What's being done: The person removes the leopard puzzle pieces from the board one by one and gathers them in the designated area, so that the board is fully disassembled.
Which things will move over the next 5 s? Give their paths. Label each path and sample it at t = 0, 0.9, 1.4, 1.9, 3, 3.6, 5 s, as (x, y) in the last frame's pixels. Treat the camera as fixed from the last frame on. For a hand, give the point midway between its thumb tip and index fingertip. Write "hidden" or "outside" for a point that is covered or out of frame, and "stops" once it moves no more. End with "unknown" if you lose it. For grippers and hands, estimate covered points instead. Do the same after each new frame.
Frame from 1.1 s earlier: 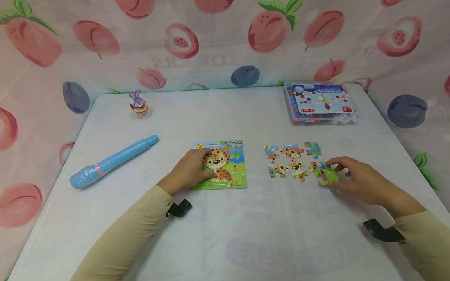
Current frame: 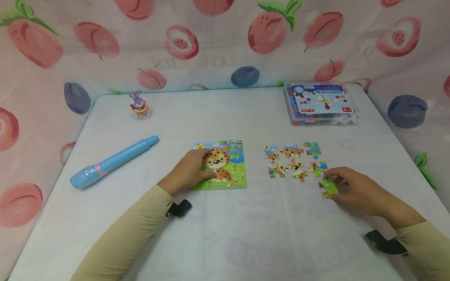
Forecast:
right hand: (327, 185) (328, 175) (304, 164) (272, 158) (228, 172) stops

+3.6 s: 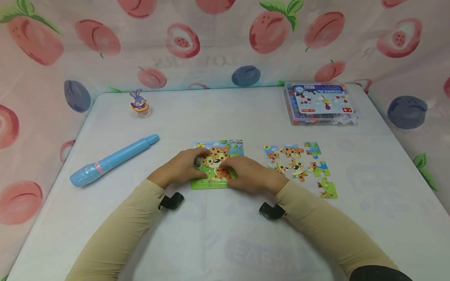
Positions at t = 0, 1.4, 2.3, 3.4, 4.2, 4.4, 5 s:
edge puzzle piece with leopard body: (220, 178) (222, 175) (254, 167) (299, 177) (305, 189) (305, 191) (306, 193)
right hand: (225, 176) (225, 173) (259, 165) (303, 178) (310, 189) (310, 191) (308, 193)

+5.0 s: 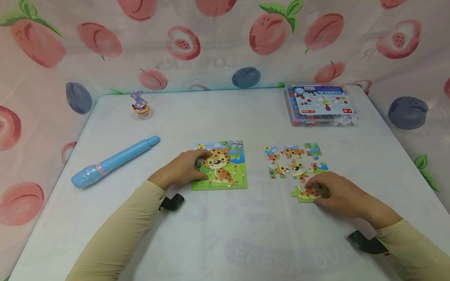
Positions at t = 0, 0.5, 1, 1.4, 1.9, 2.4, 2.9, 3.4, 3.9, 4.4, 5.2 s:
green corner puzzle piece with grass: (201, 184) (201, 184) (201, 184) (201, 184) (201, 184) (201, 184) (201, 184) (201, 184) (201, 184) (201, 180) (216, 178)
right hand: (309, 194) (309, 193) (305, 185) (287, 181) (262, 179) (237, 180) (218, 180) (212, 180) (211, 178) (207, 177) (221, 175)

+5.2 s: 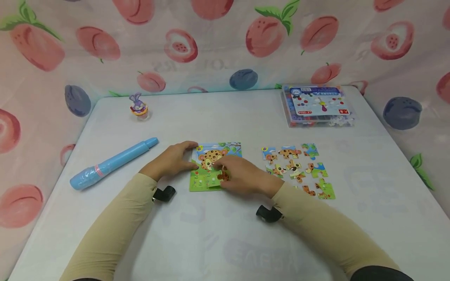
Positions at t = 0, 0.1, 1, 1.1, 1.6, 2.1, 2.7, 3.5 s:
green corner puzzle piece with grass: (214, 179) (221, 178) (275, 184) (276, 187) (278, 192) stops
right hand: (219, 175) (226, 174) (280, 183) (281, 186) (281, 191) (282, 190) (292, 157) (314, 116)

